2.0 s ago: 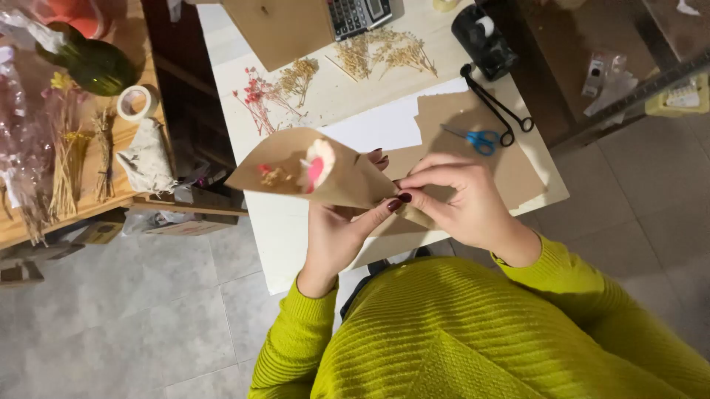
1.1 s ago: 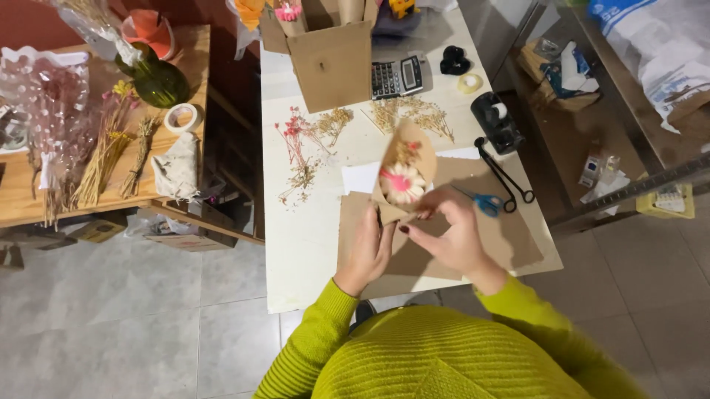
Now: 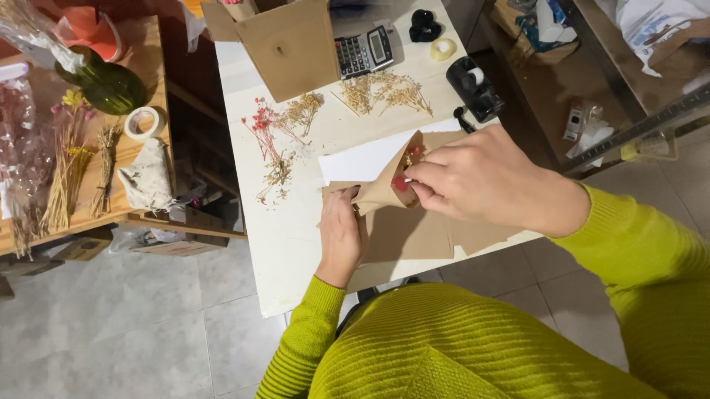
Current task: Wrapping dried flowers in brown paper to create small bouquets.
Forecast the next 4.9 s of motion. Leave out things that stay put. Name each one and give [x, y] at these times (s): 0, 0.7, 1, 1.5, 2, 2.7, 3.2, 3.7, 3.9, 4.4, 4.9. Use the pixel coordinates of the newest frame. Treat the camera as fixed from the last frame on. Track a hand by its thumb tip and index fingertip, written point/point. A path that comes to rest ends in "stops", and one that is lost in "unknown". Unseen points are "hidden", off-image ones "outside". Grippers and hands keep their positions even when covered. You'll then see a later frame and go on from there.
dried flower bouquet in brown paper cone: [393, 181] [395, 180] [389, 170] [394, 160] [395, 151] [397, 155] [402, 160] [378, 164] [372, 162] [377, 169] [379, 149]
left hand: [355, 215]/[355, 188] [359, 212]/[359, 186] [365, 215]/[358, 189] [388, 215]/[375, 191] [381, 212]/[375, 203] [387, 212]/[384, 201] [391, 215]/[391, 199] [383, 212]/[368, 198] [384, 212]/[364, 197] [383, 216]/[366, 200] [382, 201]/[362, 180]
right hand: [419, 186]/[413, 172] [419, 175]/[424, 169] [475, 151]/[470, 138] [388, 211]/[384, 197] [396, 207]/[392, 199] [402, 205]/[395, 195] [396, 213]/[392, 196] [394, 210]/[393, 202] [394, 209]/[394, 205] [399, 211]/[392, 206] [392, 201]/[384, 196]

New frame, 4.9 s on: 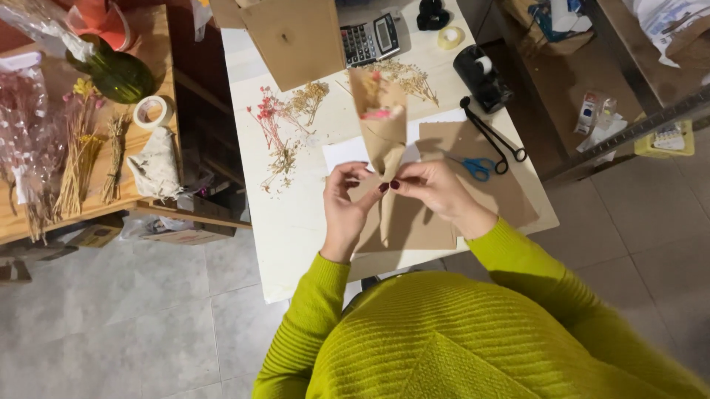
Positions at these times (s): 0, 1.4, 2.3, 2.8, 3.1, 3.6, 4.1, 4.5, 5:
dried flower bouquet in brown paper cone: [383, 135] [409, 92] [410, 118] [419, 102] [418, 101] [424, 102] [386, 128] [405, 140] [403, 154]
left hand: [385, 188]/[365, 166] [398, 213]/[384, 172] [389, 193]/[381, 177] [398, 196]/[387, 188] [403, 216]/[395, 199] [393, 196]/[389, 176] [385, 189]/[384, 179] [388, 196]/[386, 188] [404, 220]/[394, 204]
right hand: [395, 187]/[388, 182] [410, 157]/[401, 147] [403, 186]/[398, 180] [411, 174]/[406, 166] [414, 170]/[409, 168] [416, 173]/[409, 165] [398, 186]/[396, 180] [398, 196]/[395, 182] [402, 191]/[396, 170]

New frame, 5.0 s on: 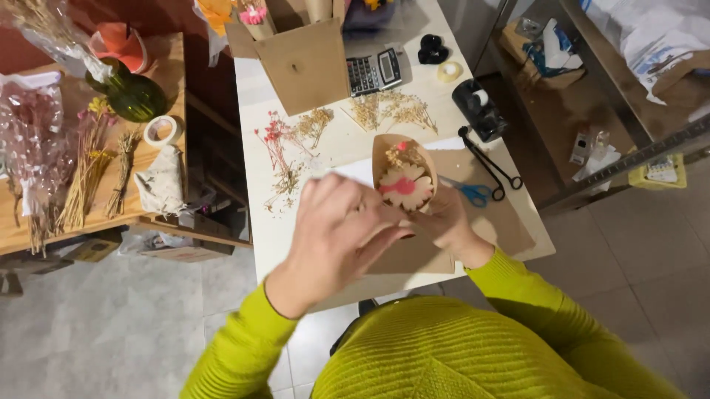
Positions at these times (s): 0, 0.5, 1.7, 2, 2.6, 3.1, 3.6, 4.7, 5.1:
dried flower bouquet in brown paper cone: [403, 177] [397, 187] [404, 193] [431, 148] [365, 72] outside outside [305, 18] hidden
left hand: [402, 237]/[392, 221] [384, 229]/[385, 214] [412, 222]/[396, 191] [404, 220]/[386, 182] [356, 166]/[352, 146] [281, 81]/[283, 61] [284, 82]/[285, 65] [266, 238]/[260, 232] [289, 286]/[287, 285]
right hand: [401, 212]/[396, 192] [403, 220]/[400, 205] [397, 211]/[393, 199] [409, 202]/[408, 192] [377, 109]/[373, 67] outside [297, 46]/[311, 14] [518, 170]/[510, 155] [502, 188]/[495, 175]

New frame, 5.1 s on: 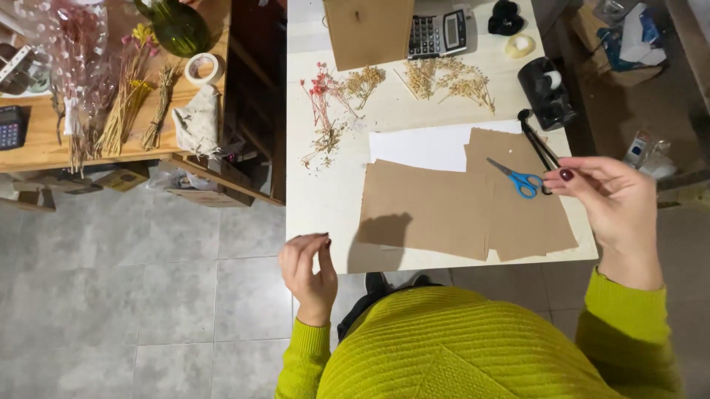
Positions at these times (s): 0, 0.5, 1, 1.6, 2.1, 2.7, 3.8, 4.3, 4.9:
brown paper sheet: [425, 209] [425, 209] [424, 202] [427, 203] [399, 169] [445, 171] [415, 185] [415, 187] [458, 170]
left hand: [324, 239]/[324, 238] [381, 228]/[364, 217] [373, 197]/[363, 188] [364, 195]/[368, 189] [333, 208]/[331, 210] [367, 213]/[351, 199] [398, 200]/[403, 204] [385, 192]/[394, 205] [408, 184]/[417, 181]
right hand: [568, 174]/[563, 159] [458, 196]/[467, 173] [467, 202]/[479, 169] [476, 199]/[485, 174] [515, 181]/[510, 191] [520, 180]/[518, 171] [479, 223]/[478, 224] [476, 228]/[477, 230] [490, 237]/[491, 225]

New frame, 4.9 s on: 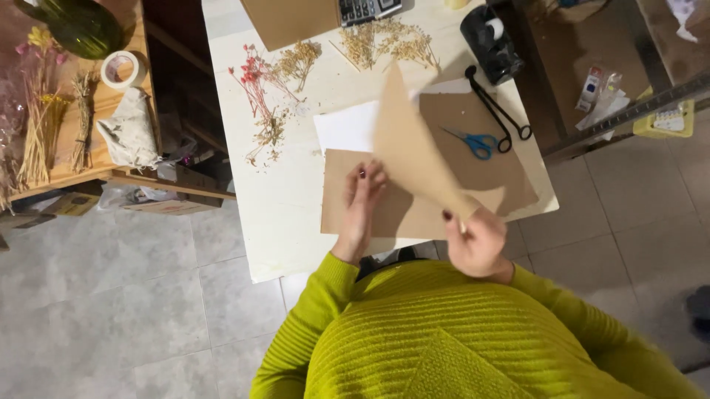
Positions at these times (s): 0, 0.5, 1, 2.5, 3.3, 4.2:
brown paper sheet: [413, 150] [387, 166] [385, 169] [391, 168] stops
piece of clear tape: hidden hidden hidden [517, 73] [537, 72] [586, 58]
left hand: [362, 172]/[373, 167] [350, 174]/[347, 164] [350, 171]/[333, 170] [511, 75]/[532, 51] [523, 75]/[541, 58] [491, 104]/[490, 82]
right hand: [451, 215]/[450, 203] [396, 229]/[392, 200] [402, 228]/[397, 207] [523, 78]/[519, 79] [547, 74]/[549, 72] [603, 56]/[602, 56]

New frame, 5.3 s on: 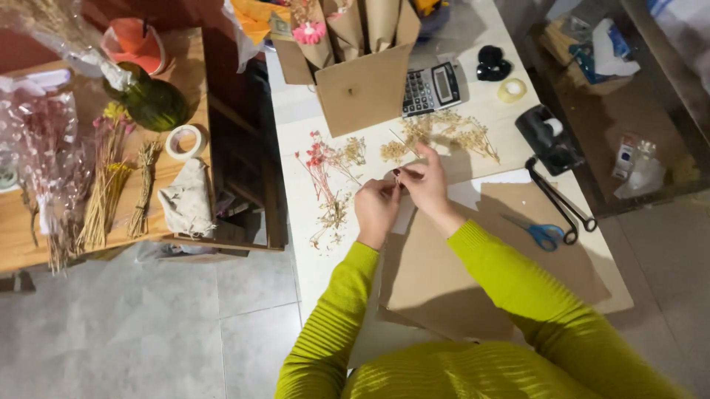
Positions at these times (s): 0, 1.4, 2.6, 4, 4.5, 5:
golden dried flower sprig: [394, 153] [379, 160] [386, 159] [378, 165] stops
left hand: [396, 185]/[391, 184] [372, 178]/[373, 175] [398, 190]/[397, 185] [377, 213]/[370, 219] [311, 252]/[309, 244] [350, 257]/[349, 251]
right hand: [399, 172]/[416, 145] [383, 174]/[406, 141] [410, 190]/[429, 165] [426, 164]/[445, 132] [427, 174]/[445, 142] [436, 164]/[459, 133]

